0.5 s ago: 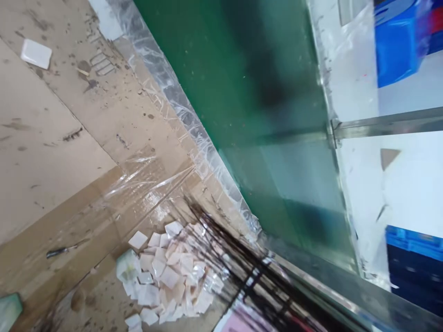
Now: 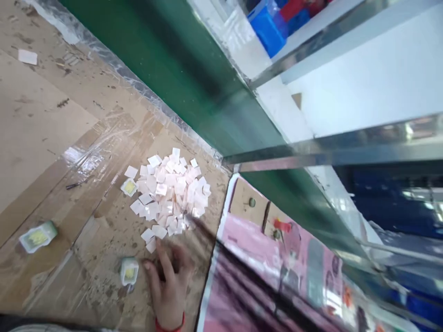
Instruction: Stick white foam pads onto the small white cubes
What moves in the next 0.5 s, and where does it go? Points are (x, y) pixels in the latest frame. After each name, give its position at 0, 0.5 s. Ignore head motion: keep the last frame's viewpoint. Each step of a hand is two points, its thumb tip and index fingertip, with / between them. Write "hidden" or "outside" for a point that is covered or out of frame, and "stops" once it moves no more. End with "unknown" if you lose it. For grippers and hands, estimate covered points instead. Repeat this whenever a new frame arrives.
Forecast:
right hand: (149, 260)/(153, 243) (170, 271)/(162, 259)

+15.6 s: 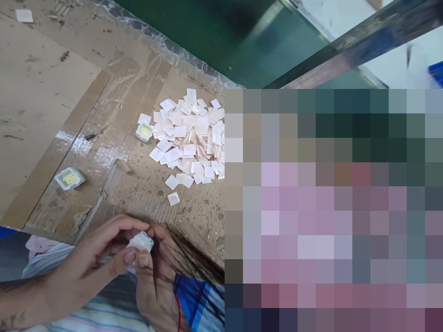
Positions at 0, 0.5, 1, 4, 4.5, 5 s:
small white cube with yellow center: (141, 244) (137, 248) (139, 245) (135, 241) (133, 241) (129, 241)
white square foam pad: (140, 242) (136, 250) (139, 244) (136, 237) (135, 237) (158, 226)
right hand: (138, 255)/(139, 235) (146, 254)/(134, 241) (144, 248)/(139, 230) (148, 250)/(133, 241) (133, 251)/(127, 239) (166, 218)/(154, 223)

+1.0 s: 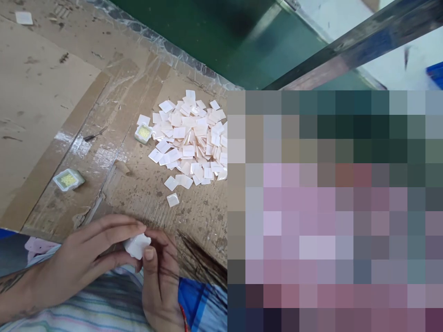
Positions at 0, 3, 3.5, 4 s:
small white cube with yellow center: (138, 246) (134, 242) (133, 242) (128, 242)
white square foam pad: (138, 245) (135, 239) (134, 238) (157, 227)
left hand: (132, 255)/(140, 227) (128, 240)/(140, 224) (128, 239)/(138, 224) (125, 242)/(132, 224)
right hand: (143, 249)/(138, 231) (147, 251)/(132, 242) (132, 253)/(126, 240) (165, 220)/(153, 224)

